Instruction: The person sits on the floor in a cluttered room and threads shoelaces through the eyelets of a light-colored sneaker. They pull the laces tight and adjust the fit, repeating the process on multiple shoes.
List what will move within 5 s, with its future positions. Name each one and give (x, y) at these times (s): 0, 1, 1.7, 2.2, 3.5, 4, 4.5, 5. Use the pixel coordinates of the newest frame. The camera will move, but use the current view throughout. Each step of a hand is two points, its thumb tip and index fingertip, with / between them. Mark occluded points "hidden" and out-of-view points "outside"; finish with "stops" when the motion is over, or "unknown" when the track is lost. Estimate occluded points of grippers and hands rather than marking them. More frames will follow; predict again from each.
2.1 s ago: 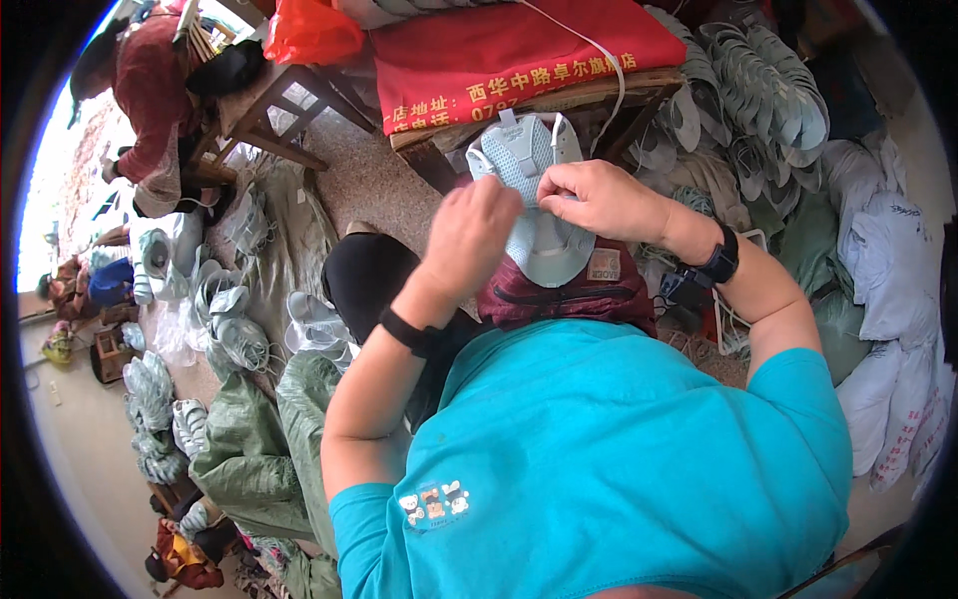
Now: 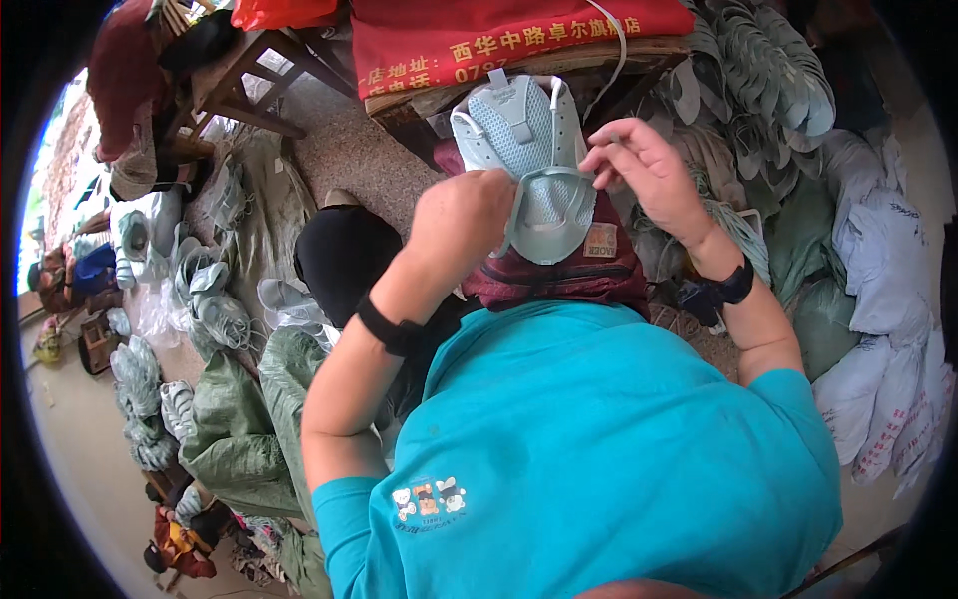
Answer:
light blue shoelace: (545, 172) (535, 173) (538, 171) (538, 174) (545, 170) (532, 162) (531, 165) (523, 164)
left hand: (516, 195)/(492, 200) (497, 193)/(499, 171) (503, 198)/(498, 199) (497, 190)/(491, 183) (507, 172)/(494, 173) (501, 113)/(498, 130) (485, 96)/(493, 106) (486, 97)/(488, 97)
right hand: (611, 146)/(594, 139) (559, 174)/(580, 178) (582, 165)/(553, 134) (572, 169)/(561, 141) (571, 164)/(557, 136) (562, 164)/(555, 137) (534, 118)/(538, 123) (510, 121)/(502, 111)

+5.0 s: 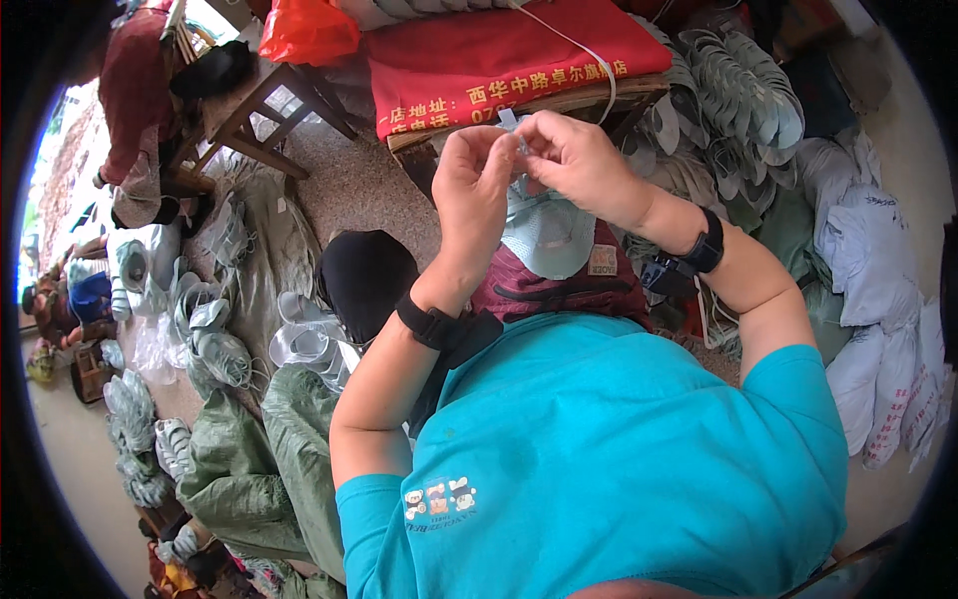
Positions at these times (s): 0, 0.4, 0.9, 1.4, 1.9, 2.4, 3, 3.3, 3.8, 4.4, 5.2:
light blue sneaker: (542, 207) (535, 187) (542, 172) (529, 195) (534, 200) (554, 247) (534, 200) stops
light blue shoelace: (534, 196) (525, 176) (605, 158) (512, 180) (518, 185) (516, 64) (532, 191) stops
left hand: (502, 136)/(501, 137) (467, 142)/(492, 138) (610, 228)/(602, 300) (459, 56)/(489, 117) (439, 77)/(460, 132) (532, 62)/(540, 186) (200, 260)/(203, 275) (185, 305)/(189, 310) (448, 180)/(464, 182) (505, 206)/(509, 227) (504, 197)/(506, 223)
right hand: (521, 157)/(514, 149) (482, 98)/(477, 78) outside (543, 199)/(551, 182) (566, 194)/(568, 185) (530, 189)/(512, 190) (707, 121)/(723, 141) (767, 213)/(767, 216) (611, 162)/(589, 151) (579, 161)/(568, 154) (566, 182)/(562, 174)

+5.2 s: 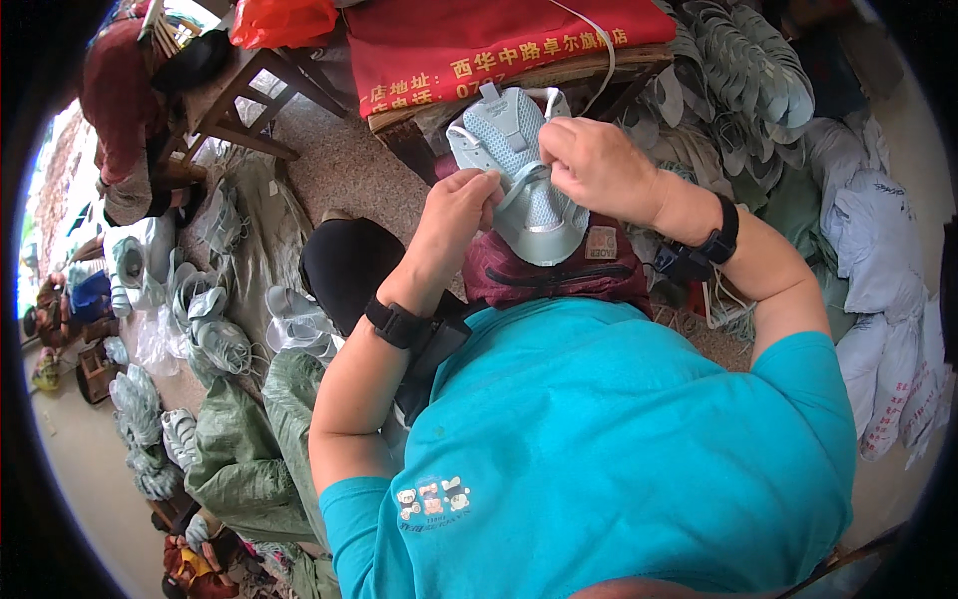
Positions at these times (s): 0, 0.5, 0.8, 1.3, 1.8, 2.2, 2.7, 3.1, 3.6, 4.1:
light blue shoelace: (525, 175) (527, 172) (531, 171) (533, 169) (535, 167) (532, 166) (559, 163) (506, 170) (523, 160) (539, 158)
left hand: (494, 176)/(497, 202) (494, 192)/(478, 188) (484, 189)/(490, 158) (502, 167)/(497, 177) (489, 106)/(512, 131) (478, 126)/(495, 125) (537, 141)/(555, 142) (372, 91)/(395, 64) (287, 183)/(275, 155) (503, 182)/(491, 162)
right hand: (560, 158)/(555, 150) (564, 147)/(542, 130) (574, 150)/(555, 136) (567, 169)/(566, 152) (556, 155)/(579, 151) (555, 148)/(570, 144) (506, 77)/(497, 85) (460, 99)/(449, 117) (741, 21)/(739, 5) (562, 142)/(564, 127)

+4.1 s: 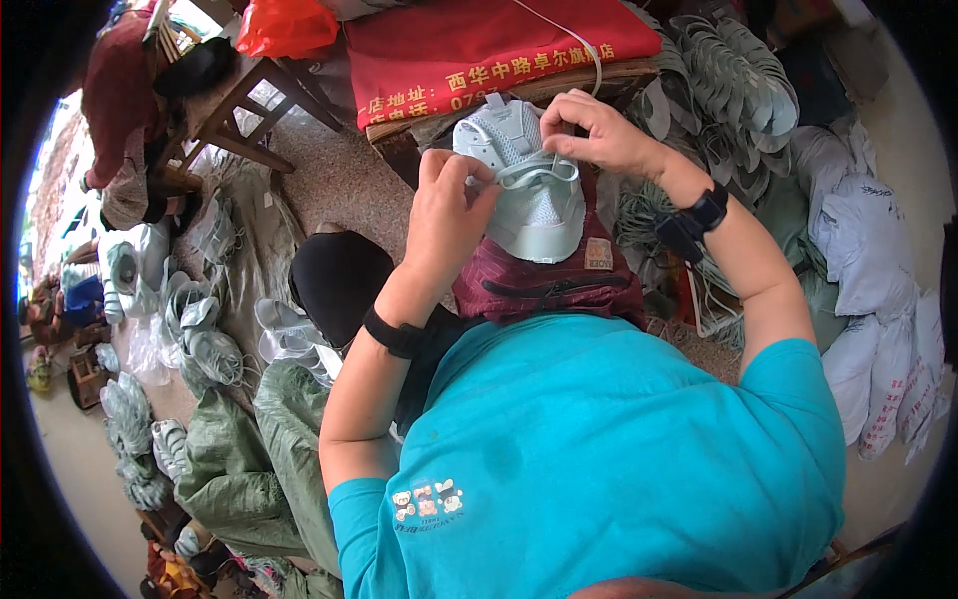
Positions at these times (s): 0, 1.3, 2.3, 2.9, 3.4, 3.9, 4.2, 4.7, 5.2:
left hand: (494, 193)/(482, 174) (470, 173)/(466, 169) (297, 209)/(293, 228) (186, 273)/(185, 255) (351, 179)/(351, 158) (482, 188)/(481, 195) (479, 185)/(473, 196) (480, 186)/(482, 164) (477, 188)/(472, 168)
right hand: (551, 153)/(553, 140) (564, 150)/(570, 142) (569, 147)/(557, 147) (682, 126)/(671, 125) (651, 121)/(643, 105) (564, 159)/(561, 169) (563, 157)/(560, 169) (559, 166)/(559, 148) (573, 161)/(571, 140)

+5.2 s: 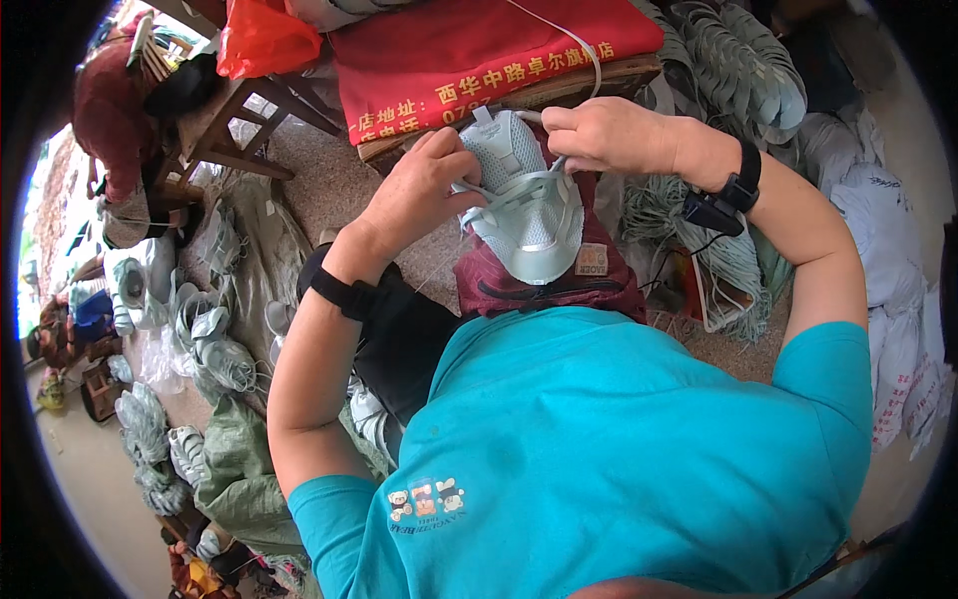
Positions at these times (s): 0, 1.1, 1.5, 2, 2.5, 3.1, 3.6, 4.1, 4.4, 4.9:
light blue sneaker: (522, 193) (519, 197) (517, 198) (514, 200) (517, 200) (509, 223) (534, 184) (536, 200) stops
light blue shoelace: (519, 184) (517, 188) (504, 196) (498, 195) (479, 203) (451, 226) (532, 190) (524, 193) stops
left hand: (476, 201)/(469, 181) (481, 196)/(475, 184) (470, 199)/(472, 183) (480, 194)/(470, 186) (429, 152)/(449, 163) (449, 202)/(452, 190) (501, 179)/(495, 174) (507, 168)/(502, 153) (494, 174)/(493, 166) (509, 179)/(503, 159)
right hand: (574, 168)/(571, 147) (549, 153)/(540, 143) (535, 168)/(532, 161) (517, 164)/(502, 148) (512, 173)/(501, 161) (451, 222)/(446, 216) (435, 406)/(427, 407) (532, 151)/(546, 144) (545, 160)/(555, 155) (550, 169)/(557, 163)

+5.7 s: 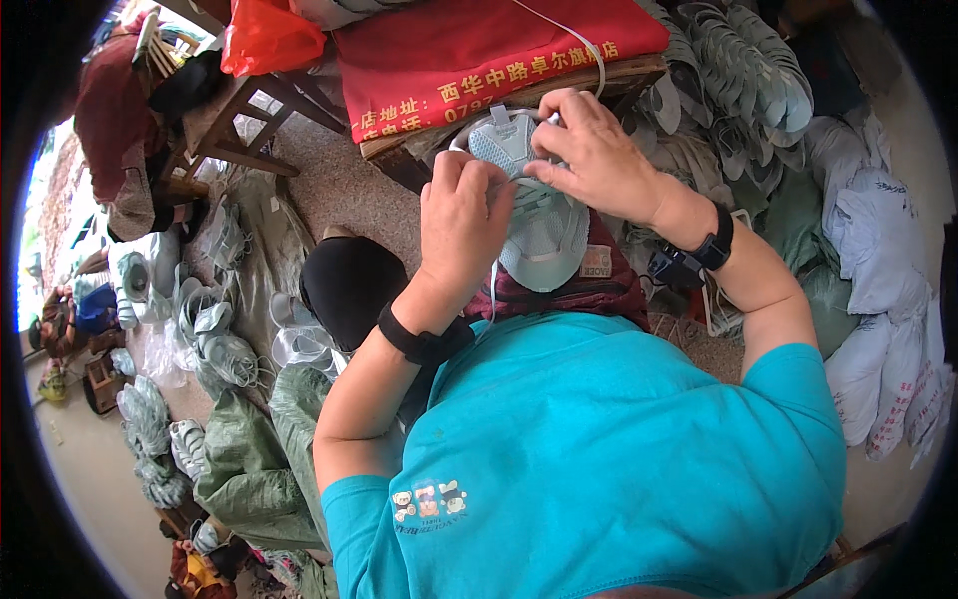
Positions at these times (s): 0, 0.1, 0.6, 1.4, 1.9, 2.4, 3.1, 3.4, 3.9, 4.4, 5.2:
left hand: (508, 189)/(495, 176) (505, 192)/(493, 184) (510, 183)/(501, 176) (329, 183)/(330, 168) (473, 190)/(462, 171) (481, 186)/(466, 170) (426, 190)/(425, 179) (319, 204)/(319, 203) (254, 216)/(257, 197) (425, 173)/(421, 147) (434, 196)/(415, 166)
right hand: (542, 157)/(552, 146) (537, 162)/(545, 152) (557, 156)/(555, 150) (692, 83)/(691, 76) (559, 142)/(563, 136) (565, 150)/(570, 150) (589, 143)/(586, 142) (634, 131)/(635, 130) (694, 121)/(684, 111) (574, 148)/(569, 151) (561, 156)/(562, 149)

